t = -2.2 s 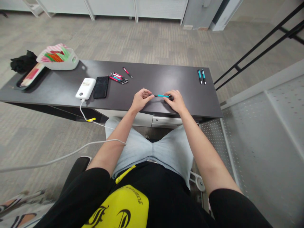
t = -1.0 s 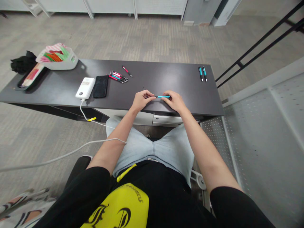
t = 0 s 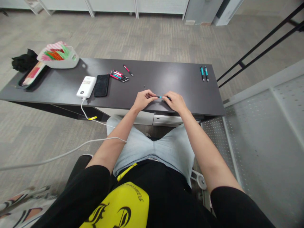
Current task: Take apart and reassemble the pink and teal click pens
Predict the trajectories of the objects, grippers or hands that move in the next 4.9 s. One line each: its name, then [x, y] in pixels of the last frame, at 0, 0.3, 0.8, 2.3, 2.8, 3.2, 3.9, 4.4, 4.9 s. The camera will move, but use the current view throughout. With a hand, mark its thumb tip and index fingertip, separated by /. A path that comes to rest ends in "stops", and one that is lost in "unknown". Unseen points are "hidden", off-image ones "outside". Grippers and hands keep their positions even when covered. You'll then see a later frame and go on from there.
small metal pen tip: [144, 87] [144, 87] [144, 87] [144, 87] [149, 88] [152, 89] [154, 93] stops
left hand: [158, 99]/[154, 98] [159, 99]/[154, 98] [157, 99]/[154, 98] [156, 98]/[155, 100] [144, 89]/[142, 84] [154, 89]/[150, 89] [155, 94]/[153, 95] stops

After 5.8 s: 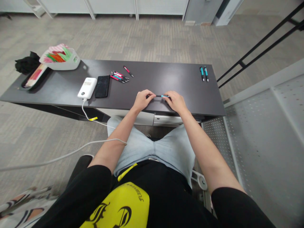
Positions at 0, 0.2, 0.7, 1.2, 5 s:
teal click pen: [163, 96] [162, 96] [162, 97] [163, 97] [177, 90]
left hand: [154, 96]/[153, 98] [154, 95]/[153, 98] [154, 96]/[153, 99] [155, 95]/[153, 99] [101, 73]/[103, 78]
right hand: [161, 96]/[162, 99] [161, 96]/[162, 99] [161, 96]/[161, 100] [161, 98]/[162, 100] [174, 89]/[173, 88]

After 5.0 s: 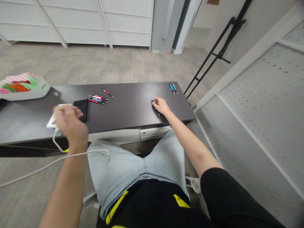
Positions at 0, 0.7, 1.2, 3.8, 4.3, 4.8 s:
teal click pen: [155, 104] [165, 94] [169, 87] stops
left hand: [77, 98]/[79, 103] [118, 114]/[113, 112] [118, 115]/[113, 113] [116, 113]/[113, 110] [119, 112]/[117, 110] [121, 112]/[120, 109]
right hand: [152, 103]/[151, 102] [167, 97]/[168, 98] [171, 91]/[171, 90] unknown

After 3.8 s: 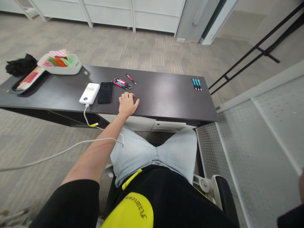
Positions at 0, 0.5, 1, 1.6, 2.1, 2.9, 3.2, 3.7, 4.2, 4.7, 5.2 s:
pink click pen: [131, 79] [131, 79] [131, 79] [127, 78] [132, 80] [165, 93] [164, 95] [158, 97] [155, 97] [156, 97] [158, 98]
left hand: [136, 100]/[133, 97] [139, 100]/[137, 97] [141, 100]/[140, 97] [141, 102]/[138, 98] [140, 102]/[137, 99] [146, 99]/[145, 97] [156, 98]/[156, 99] [152, 91]/[150, 94] [150, 89]/[149, 93] [151, 91]/[150, 95] [152, 91]/[150, 95]

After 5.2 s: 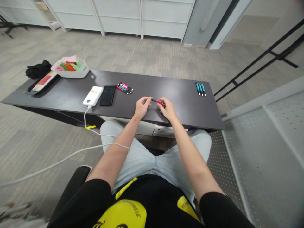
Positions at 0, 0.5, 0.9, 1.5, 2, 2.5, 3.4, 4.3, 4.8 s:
pink click pen: [159, 103] [159, 102] [163, 99] [163, 98] [162, 96] [162, 99] [156, 102] [156, 103] [161, 104]
left hand: [154, 95]/[151, 99] [152, 95]/[150, 98] [149, 98]/[147, 97] [151, 98]/[150, 93] [163, 89]/[163, 93] [161, 92]/[155, 96] [156, 96]/[147, 102] [156, 96]/[147, 102] [150, 92]/[145, 99]
right hand: [155, 103]/[157, 104] [156, 104]/[159, 103] [159, 99]/[163, 100] [159, 97]/[161, 100] [159, 96]/[160, 103] [157, 99]/[159, 101] [154, 104]/[153, 105] [154, 102]/[154, 106] [154, 102]/[155, 103]

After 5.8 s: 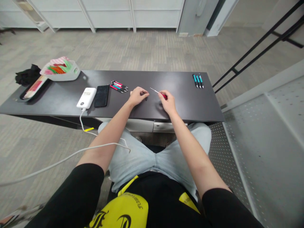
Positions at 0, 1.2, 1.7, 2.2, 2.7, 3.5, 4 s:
pink click pen: [164, 96] [162, 97] [164, 96] [171, 98] [166, 97] [166, 99] [159, 97]
left hand: [148, 96]/[147, 94] [148, 100]/[149, 92] [150, 102]/[153, 98] [150, 102]/[153, 97] [150, 102]/[153, 98] [150, 103]/[153, 99] [150, 103]/[152, 96]
right hand: [156, 93]/[158, 95] [160, 97]/[159, 98] [162, 97]/[161, 98] [169, 99]/[167, 100] [162, 96]/[165, 98] [164, 99]/[165, 99] [158, 98]/[156, 99]

